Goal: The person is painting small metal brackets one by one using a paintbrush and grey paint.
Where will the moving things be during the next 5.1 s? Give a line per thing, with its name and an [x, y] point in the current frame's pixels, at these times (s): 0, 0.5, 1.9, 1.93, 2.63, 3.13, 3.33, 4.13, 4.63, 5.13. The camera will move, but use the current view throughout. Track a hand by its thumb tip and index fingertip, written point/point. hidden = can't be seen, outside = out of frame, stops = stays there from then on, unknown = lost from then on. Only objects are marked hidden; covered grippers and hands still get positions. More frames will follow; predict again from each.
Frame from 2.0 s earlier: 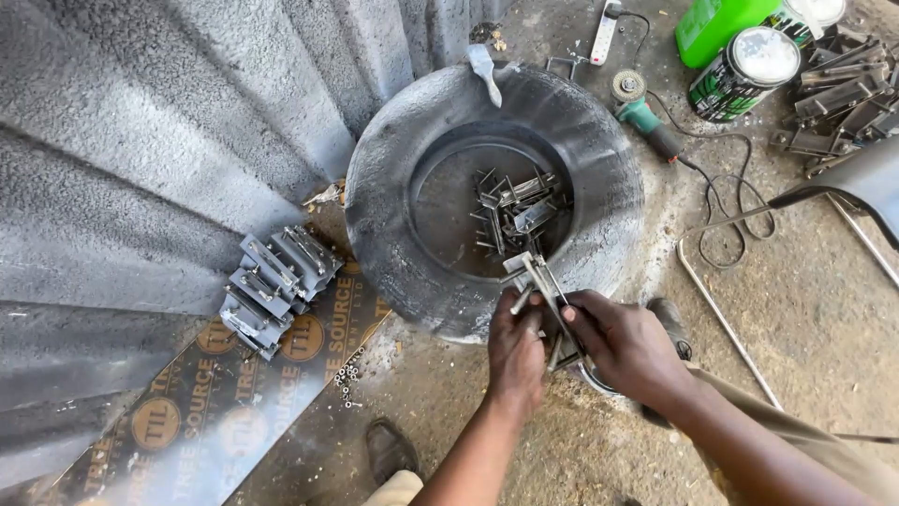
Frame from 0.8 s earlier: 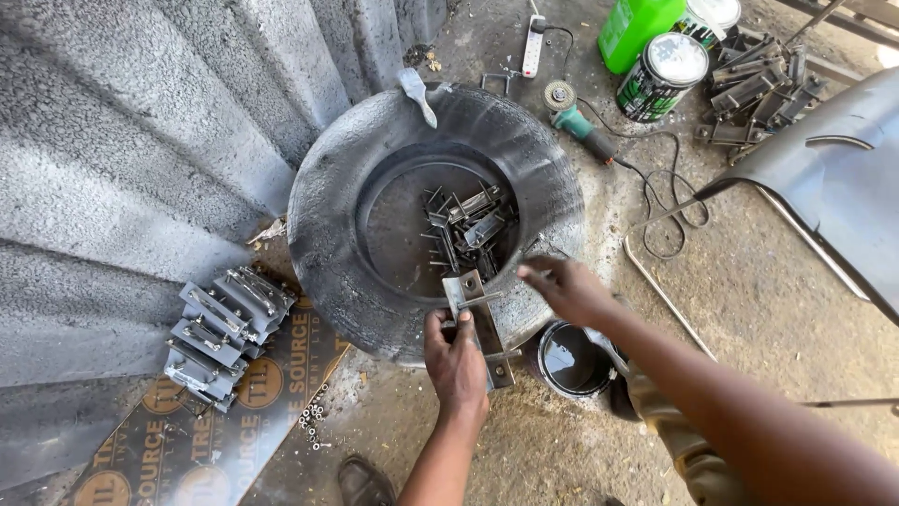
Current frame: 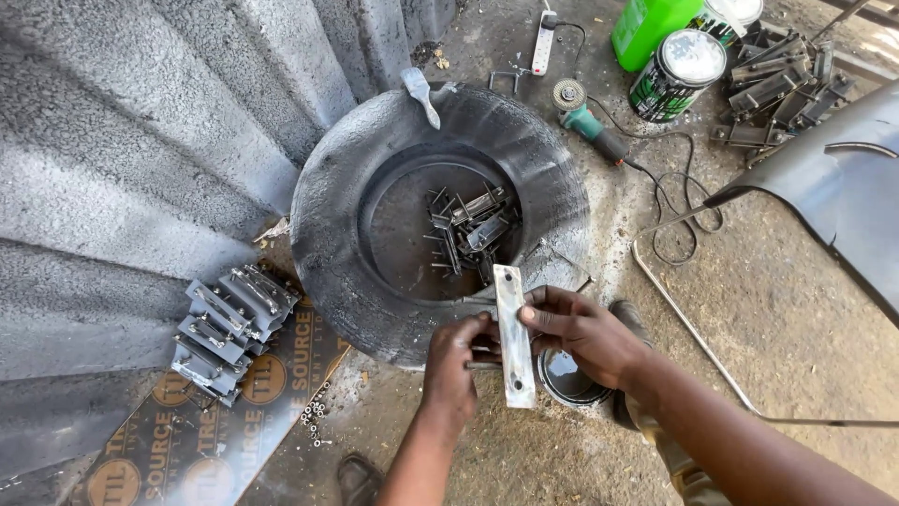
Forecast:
metal angle bracket with holes: [514, 337] [445, 323] [463, 320] [462, 319] [456, 340] [440, 352] [438, 356] [436, 353] [434, 358] [431, 365]
long-legged square U-bolt: [485, 337] [589, 278] [555, 270] stops
paintbrush with grey-coated bristles and handle: [601, 353] [601, 353] hidden hidden [605, 347] [605, 351] [598, 381] [575, 362] [575, 367] [509, 356]
left hand: [478, 319]/[476, 321] [427, 324]/[443, 324] [405, 319]/[449, 337] [402, 317]/[450, 339] [441, 369]/[447, 385] [422, 374]/[431, 385] [423, 379]/[424, 386] [409, 376]/[422, 387] [408, 378]/[422, 388] [401, 385]/[409, 394]
right hand: [530, 320]/[520, 310] [590, 258]/[584, 260] [512, 337]/[512, 333] [513, 334]/[514, 331] [595, 349]/[611, 339] [605, 371]/[616, 376] [605, 379]/[611, 376] [568, 363]/[571, 364] [586, 364]/[588, 367] [521, 342]/[516, 350]

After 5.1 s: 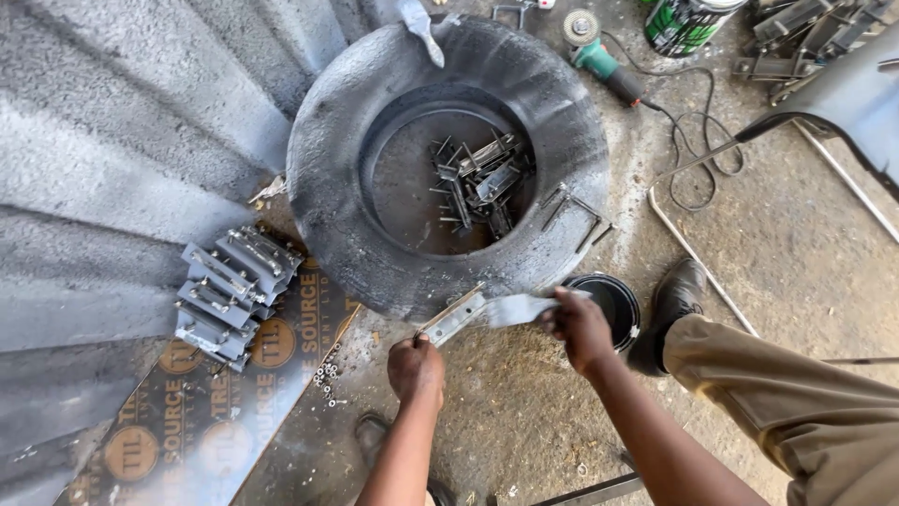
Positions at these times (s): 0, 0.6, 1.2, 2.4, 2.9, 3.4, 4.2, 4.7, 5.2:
metal angle bracket with holes: [454, 318] [454, 321] [455, 321] [443, 305] [447, 303] [451, 301] [454, 297] [444, 296] [445, 299]
paintbrush with grey-coated bristles and handle: [535, 306] [496, 311] [524, 306] [488, 288] [493, 276] [472, 280] [466, 274] [465, 300] [497, 275]
left hand: [424, 339]/[432, 348] [429, 343]/[436, 349] [428, 342]/[432, 348] [424, 331]/[440, 341] [424, 325]/[440, 333] [423, 321]/[439, 326] [432, 315]/[446, 323] [429, 316]/[443, 324] [415, 321]/[435, 326]
right hand: [548, 292]/[541, 300] [524, 290]/[525, 298] [536, 289]/[538, 298] [512, 288]/[507, 285] [510, 282]/[504, 277] [480, 285]/[475, 280] [482, 281]/[473, 278] [467, 300]/[461, 296] [512, 279]/[507, 274]

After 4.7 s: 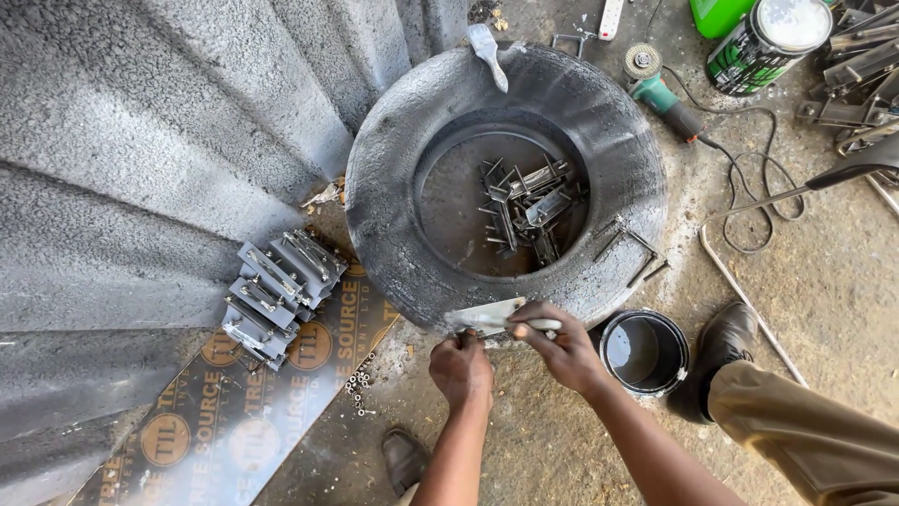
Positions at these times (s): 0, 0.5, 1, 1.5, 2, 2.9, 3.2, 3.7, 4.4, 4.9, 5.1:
metal angle bracket with holes: [485, 316] [488, 320] [486, 321] [489, 320] [482, 322] [511, 309] [524, 331] [516, 345] [515, 342] stops
paintbrush with grey-coated bristles and handle: [514, 325] [544, 301] [553, 293] [566, 288] [514, 307] [613, 284] [558, 310] [560, 344] [567, 336] [555, 372] [570, 354]
left hand: [468, 335]/[481, 345] [457, 339]/[476, 346] [462, 339]/[475, 347] [463, 338]/[475, 347] [462, 337]/[475, 346] [485, 336]/[489, 333] [482, 373]/[479, 339] [472, 388]/[476, 351] [475, 392]/[476, 362] [481, 398]/[476, 362] [479, 378]/[482, 364]
right hand: [516, 324]/[510, 320] [560, 307]/[554, 301] [571, 300]/[563, 293] [574, 295]/[563, 292] [515, 305]/[506, 306] [632, 272]/[620, 284] [570, 290]/[568, 302] [561, 353]/[563, 362] [585, 323]/[574, 338] [577, 353]/[576, 380] [591, 339]/[585, 357]

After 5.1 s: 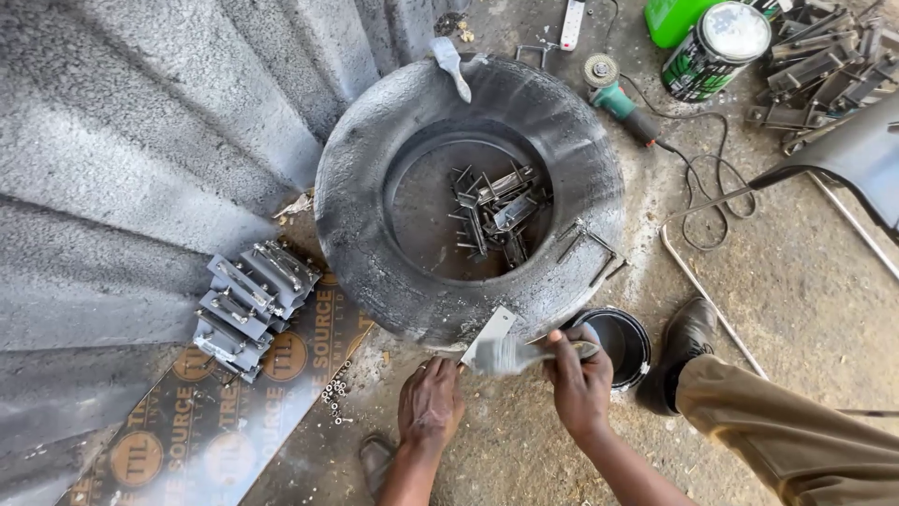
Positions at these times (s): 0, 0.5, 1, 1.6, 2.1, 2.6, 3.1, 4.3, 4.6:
paintbrush with grey-coated bristles and handle: [532, 353] [519, 345] [528, 322] [519, 361] [569, 319] [646, 328] [606, 355] [534, 297] [508, 341]
left hand: [453, 381]/[455, 367] [455, 387]/[455, 368] [449, 397]/[447, 356] [447, 394]/[444, 361] [450, 398]/[446, 360] [451, 373]/[456, 340] [452, 341]/[458, 348] [441, 377]/[453, 372] [445, 378]/[455, 367]
right hand: [551, 337]/[546, 354] [543, 318]/[535, 334] [530, 328]/[529, 340] [517, 366]/[521, 372] [557, 334]/[557, 336] [666, 313]/[656, 330] [602, 352]/[608, 354] [543, 294]/[545, 303] [517, 339]/[521, 346]

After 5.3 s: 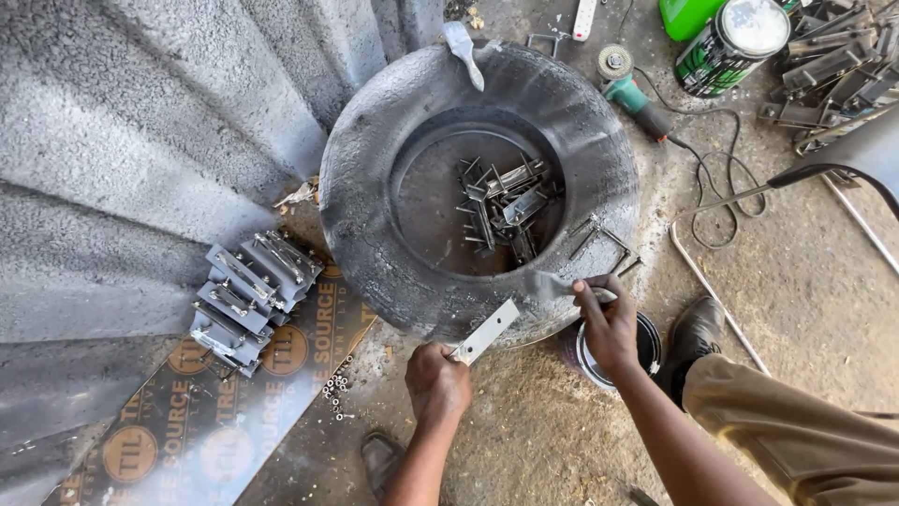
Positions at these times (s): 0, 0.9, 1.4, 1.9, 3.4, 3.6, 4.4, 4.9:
paintbrush with grey-coated bristles and handle: [573, 288] [547, 308] [523, 342] [532, 313] [528, 323] [527, 325] [656, 327] [647, 330]
left hand: [445, 375]/[458, 368] [442, 373]/[454, 363] [451, 363]/[457, 361] [450, 361]/[455, 359] [437, 369]/[449, 373] [434, 364]/[447, 373] [448, 351]/[463, 364] [450, 343]/[463, 363]
right hand: [576, 290]/[575, 297] [559, 307]/[564, 314] [543, 333]/[541, 337] [541, 313]/[539, 321] [546, 317]/[545, 324] [538, 337]/[535, 343] [669, 345]/[661, 353] [668, 351]/[681, 375]

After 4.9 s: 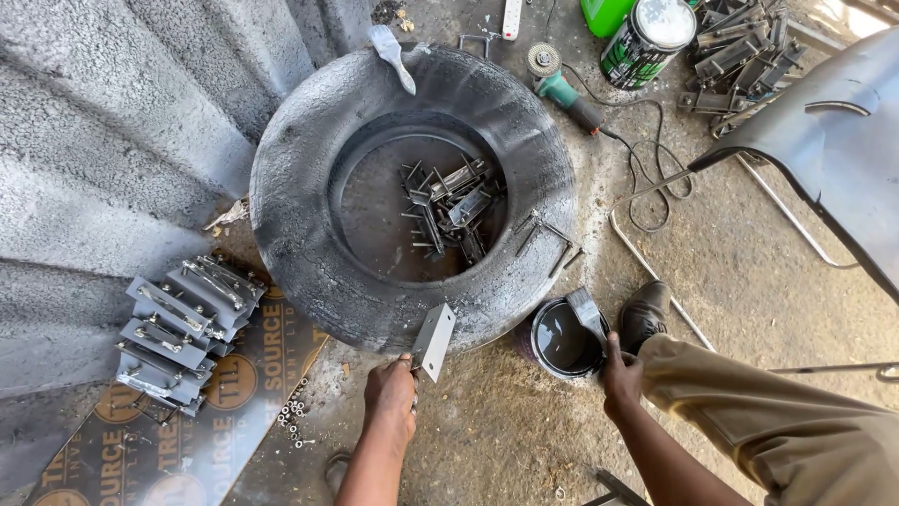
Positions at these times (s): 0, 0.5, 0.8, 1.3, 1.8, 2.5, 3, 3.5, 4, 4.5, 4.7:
metal angle bracket with holes: [433, 342] [437, 342] [445, 342] [447, 309] [463, 292] [467, 287] [502, 312] [494, 329] [451, 324] [389, 384] [398, 376]
long-legged square U-bolt: [549, 240] [549, 240] [541, 242] [540, 282] [498, 279] [471, 291] [486, 297] [491, 326] [464, 312] [347, 380] [341, 372]
left hand: [403, 355]/[419, 374] [423, 363]/[433, 369] [444, 362]/[444, 366] [461, 349]/[457, 352] [469, 341]/[462, 341] [468, 337]/[467, 341] [469, 364]/[479, 350] [475, 360]/[487, 341] [454, 340]/[440, 318] [364, 393]/[369, 377] [340, 396]/[349, 390]
right hand: [617, 335]/[631, 356] [554, 246]/[557, 234] [560, 237]/[563, 235] [554, 286]/[559, 278] [508, 283]/[519, 282] [485, 314]/[480, 299] [511, 265]/[514, 243] [489, 303]/[500, 306] [450, 316]/[475, 322] [468, 287]/[465, 319] [452, 349]/[458, 363]

